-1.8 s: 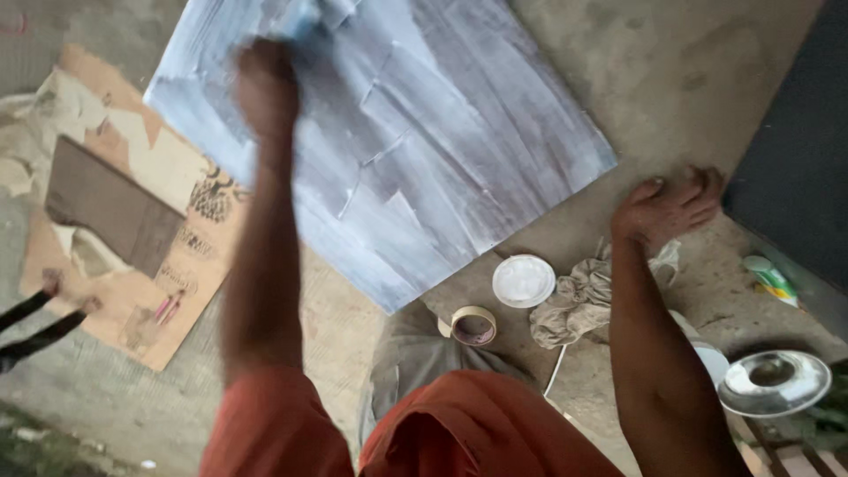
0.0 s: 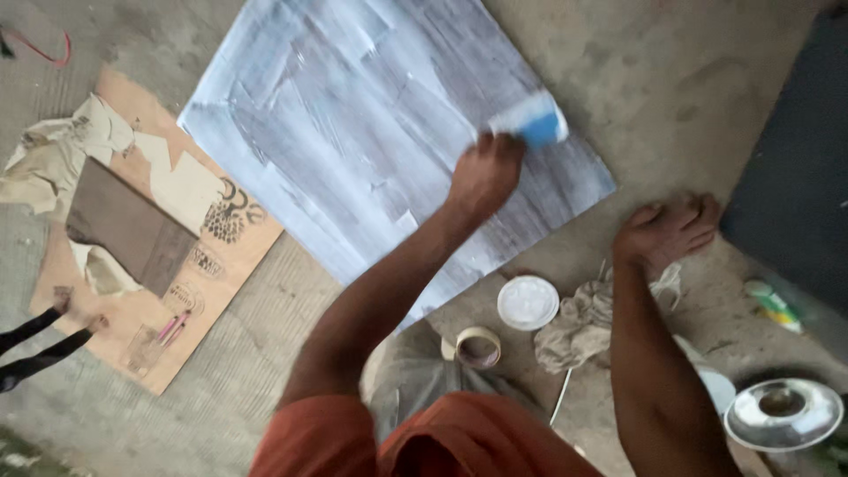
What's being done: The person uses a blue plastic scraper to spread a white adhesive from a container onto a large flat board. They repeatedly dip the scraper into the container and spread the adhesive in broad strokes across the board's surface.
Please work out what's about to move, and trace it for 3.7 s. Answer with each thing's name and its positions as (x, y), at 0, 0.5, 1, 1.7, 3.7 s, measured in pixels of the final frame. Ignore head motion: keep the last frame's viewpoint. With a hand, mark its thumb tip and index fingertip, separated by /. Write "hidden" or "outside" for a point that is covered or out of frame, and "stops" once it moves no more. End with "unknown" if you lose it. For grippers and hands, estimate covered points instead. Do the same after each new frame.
blue plastic scraper: (533, 123) (473, 64) outside hidden hidden
left hand: (510, 143)/(513, 134) (462, 65)/(447, 56) (400, 5)/(381, 9) unknown
right hand: (664, 201)/(692, 194) (660, 201)/(687, 195) (661, 202)/(688, 194) (667, 189)/(701, 179) (674, 190)/(709, 183)

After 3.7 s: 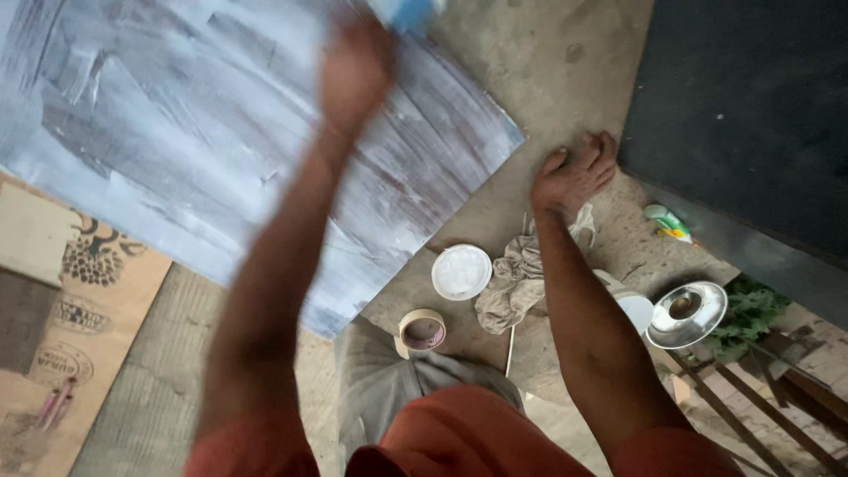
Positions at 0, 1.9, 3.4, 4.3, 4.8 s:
blue plastic scraper: hidden (318, 298) (496, 274) (512, 237) (489, 240)

